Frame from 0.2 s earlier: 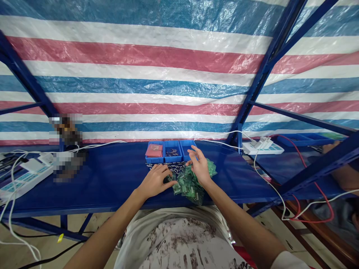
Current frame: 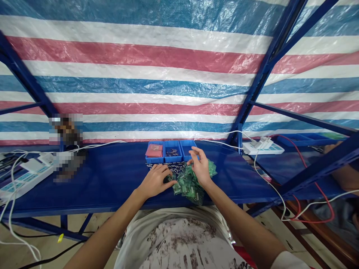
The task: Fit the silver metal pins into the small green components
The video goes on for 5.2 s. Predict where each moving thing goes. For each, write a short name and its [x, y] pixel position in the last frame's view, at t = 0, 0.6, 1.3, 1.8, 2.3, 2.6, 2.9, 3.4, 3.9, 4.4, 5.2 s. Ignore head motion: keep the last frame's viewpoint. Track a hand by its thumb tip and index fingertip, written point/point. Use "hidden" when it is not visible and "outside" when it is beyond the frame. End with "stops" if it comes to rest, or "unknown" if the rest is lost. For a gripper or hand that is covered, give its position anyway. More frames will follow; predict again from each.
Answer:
small green component: hidden hidden hidden hidden hidden hidden [170, 178] [169, 174] [170, 170] [170, 167] [173, 166]
left hand: [176, 182]/[171, 178] [176, 182]/[173, 175] [174, 177]/[172, 177] [173, 176]/[173, 177] [173, 176]/[174, 178] [173, 175]/[172, 178] [171, 173]/[171, 176] [168, 169]/[169, 170] [168, 170]/[169, 170] [168, 169]/[169, 162] [174, 175]/[173, 160]
right hand: [192, 151]/[192, 147] [195, 153]/[196, 150] [192, 154]/[192, 152] [190, 154]/[189, 154] [189, 154]/[189, 154] [190, 154]/[189, 154] [188, 155]/[188, 155] [171, 172]/[173, 174] [172, 171]/[171, 168] [175, 165]/[175, 168] [178, 162]/[179, 167]

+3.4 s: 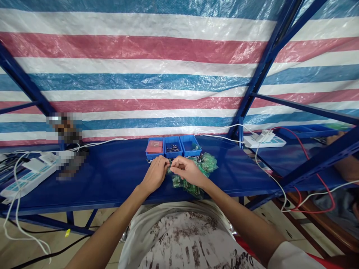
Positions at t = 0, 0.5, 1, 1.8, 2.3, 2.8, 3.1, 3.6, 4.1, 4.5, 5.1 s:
small green component: [169, 170] [171, 166] [171, 162] [174, 162] [174, 164] [171, 162] stops
left hand: [168, 165]/[169, 166] [169, 165]/[170, 166] [169, 165]/[169, 158] [175, 171]/[173, 155] [171, 166]/[172, 162] [171, 165]/[168, 167] [169, 165]/[168, 167] [169, 165]/[170, 164] [168, 165]/[174, 157] [167, 163]/[169, 160] [169, 164]/[170, 157]
right hand: [172, 168]/[173, 169] [172, 167]/[171, 163] [176, 161]/[175, 164] [178, 157]/[179, 163] [177, 157]/[176, 160] [175, 162]/[178, 165] [176, 161]/[180, 165] [174, 163]/[174, 162] [177, 158]/[180, 157] [174, 162]/[174, 161] [175, 161]/[176, 160]

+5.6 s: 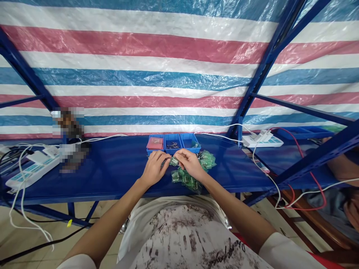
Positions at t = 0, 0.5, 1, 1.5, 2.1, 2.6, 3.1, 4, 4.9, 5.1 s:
small green component: [174, 161] [170, 158] [187, 146] [195, 142] hidden hidden hidden hidden hidden hidden
left hand: [169, 160]/[171, 158] [167, 159]/[170, 156] [168, 160]/[170, 157] [168, 160]/[168, 160] [170, 162]/[166, 162] [169, 162]/[165, 162] [170, 162]/[167, 162] [166, 156]/[169, 155] [165, 156]/[170, 154] [167, 157]/[169, 151]
right hand: [177, 154]/[175, 157] [173, 158]/[174, 158] [191, 147]/[188, 148] [196, 146]/[195, 142] [195, 147]/[193, 145] [193, 148]/[190, 147] [192, 148]/[190, 146] [177, 162]/[173, 163] [171, 164]/[166, 170] [175, 158]/[170, 162]

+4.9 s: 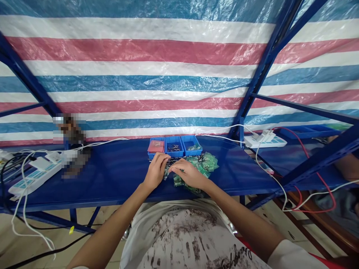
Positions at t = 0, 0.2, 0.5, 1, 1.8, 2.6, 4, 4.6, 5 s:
small green component: [167, 171] [170, 166] [171, 160] [174, 161] [174, 163] stops
left hand: [167, 160]/[171, 157] [168, 161]/[170, 155] [169, 162]/[169, 152] [173, 165]/[173, 158] [174, 167]/[176, 165] stops
right hand: [172, 168]/[168, 174] [177, 161]/[172, 165] [181, 158]/[175, 160] [177, 163]/[175, 163] [178, 165]/[177, 166] [176, 165]/[176, 166] [176, 164]/[178, 166] [177, 164]/[175, 164] [176, 165]/[173, 164]

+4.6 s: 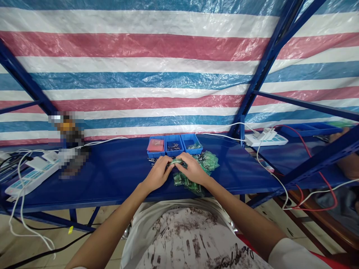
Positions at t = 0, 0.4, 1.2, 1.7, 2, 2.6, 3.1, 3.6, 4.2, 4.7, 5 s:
right hand: [177, 163]/[175, 163] [176, 164]/[173, 163] [177, 164]/[183, 168] [177, 162]/[177, 163] [177, 162]/[182, 166] [179, 159]/[179, 154] [178, 160]/[176, 156] [177, 164]/[175, 159] stops

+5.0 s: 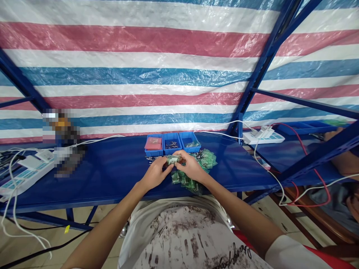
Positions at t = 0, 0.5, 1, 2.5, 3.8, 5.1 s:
left hand: [173, 165]/[169, 168] [173, 165]/[171, 166] [174, 164]/[169, 167] [172, 165]/[176, 161] [173, 166]/[170, 155] [171, 164]/[168, 164]
right hand: [175, 163]/[173, 158] [175, 160]/[174, 156] [177, 157]/[176, 155] [181, 153]/[185, 166] [179, 155]/[184, 166] [176, 160]/[177, 166]

